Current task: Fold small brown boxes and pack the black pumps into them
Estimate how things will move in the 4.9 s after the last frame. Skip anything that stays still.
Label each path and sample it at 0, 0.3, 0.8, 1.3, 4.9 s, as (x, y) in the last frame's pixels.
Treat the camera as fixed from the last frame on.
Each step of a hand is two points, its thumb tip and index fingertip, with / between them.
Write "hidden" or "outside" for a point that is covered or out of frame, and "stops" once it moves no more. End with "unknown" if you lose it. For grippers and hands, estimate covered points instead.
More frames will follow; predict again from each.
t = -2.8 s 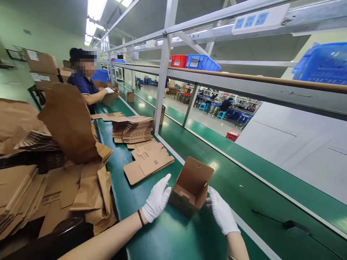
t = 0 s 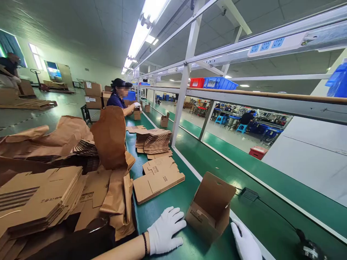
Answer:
left hand: (182, 244)/(188, 226) (181, 236)/(186, 223) (183, 234)/(188, 220) (181, 235)/(187, 221) outside
right hand: (234, 224)/(231, 222) (233, 221)/(229, 219) (235, 222)/(230, 217) (235, 222)/(230, 219) outside

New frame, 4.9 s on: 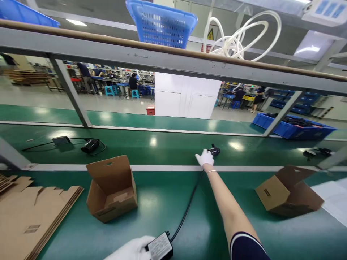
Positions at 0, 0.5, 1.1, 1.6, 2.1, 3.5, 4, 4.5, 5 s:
small brown cardboard box: (111, 190) (111, 190) (111, 190) (111, 190) (111, 190) (120, 191) (125, 187) stops
black pump with cable: (214, 152) (196, 158) (161, 170) (51, 255) outside (107, 191) (119, 196) (122, 199) (124, 201)

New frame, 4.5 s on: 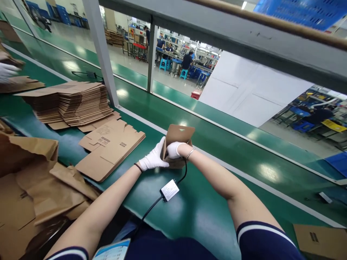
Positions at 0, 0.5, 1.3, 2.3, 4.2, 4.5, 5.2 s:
small brown cardboard box: (177, 147) (177, 148) (181, 144) (177, 152) hidden (184, 156) (195, 123)
small brown cardboard box: (111, 148) (111, 148) (111, 148) (111, 148) (111, 148) (111, 148) (111, 140)
left hand: (168, 165)/(161, 138) (177, 206)/(173, 195) (179, 165)/(179, 161) (170, 152)/(170, 153) unknown
right hand: (163, 155)/(168, 154) (174, 190)/(181, 192) (195, 167)/(185, 166) (175, 153)/(174, 151) unknown

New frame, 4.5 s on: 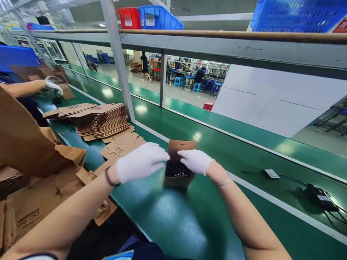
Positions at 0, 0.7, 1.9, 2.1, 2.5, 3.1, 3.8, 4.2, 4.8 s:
small brown cardboard box: (179, 166) (199, 133) (234, 121) stops
small brown cardboard box: (120, 149) (125, 151) (170, 166) (178, 170) (176, 171) (174, 163) (174, 165) stops
left hand: (162, 164)/(166, 163) (127, 167)/(113, 155) (155, 156)/(151, 151) (164, 151)/(157, 147) (156, 153)/(152, 152) (168, 154)/(171, 150) (164, 158)/(170, 161) (163, 161)/(167, 169) (175, 185)/(173, 154)
right hand: (181, 162)/(179, 162) (198, 145)/(197, 140) (191, 164)/(182, 149) (209, 159)/(187, 153) (204, 156)/(187, 144) (185, 165)/(186, 153) (189, 164)/(184, 167) (188, 169)/(186, 172) (192, 172)/(187, 164)

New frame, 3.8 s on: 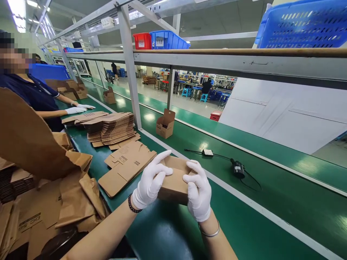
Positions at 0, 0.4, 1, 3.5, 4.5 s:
small brown cardboard box: (175, 179) (176, 180) (176, 180) hidden (170, 169)
left hand: (164, 170)/(170, 175) (163, 174)/(166, 183) (173, 203)/(173, 167) unknown
right hand: (190, 180)/(185, 182) (189, 185)/(186, 188) (193, 189)/(188, 180) (210, 161)/(211, 154) unknown

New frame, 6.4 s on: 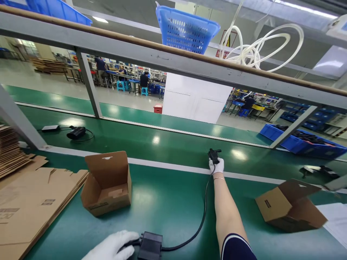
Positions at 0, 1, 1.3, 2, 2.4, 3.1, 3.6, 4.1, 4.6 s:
small brown cardboard box: (107, 185) (107, 185) (107, 185) (107, 185) (107, 185) (115, 178) (119, 176) stops
black pump with cable: (214, 155) (77, 225) (127, 244) (118, 214) (122, 177) (113, 183) (118, 186) (122, 185) (125, 185)
right hand: (212, 153)/(211, 155) (137, 227)/(128, 230) (115, 235)/(111, 244) (103, 235)/(98, 211) (117, 184)/(114, 172) (109, 184)/(114, 179) (113, 190)/(115, 186) (105, 197)/(105, 192) (142, 195)/(143, 207)

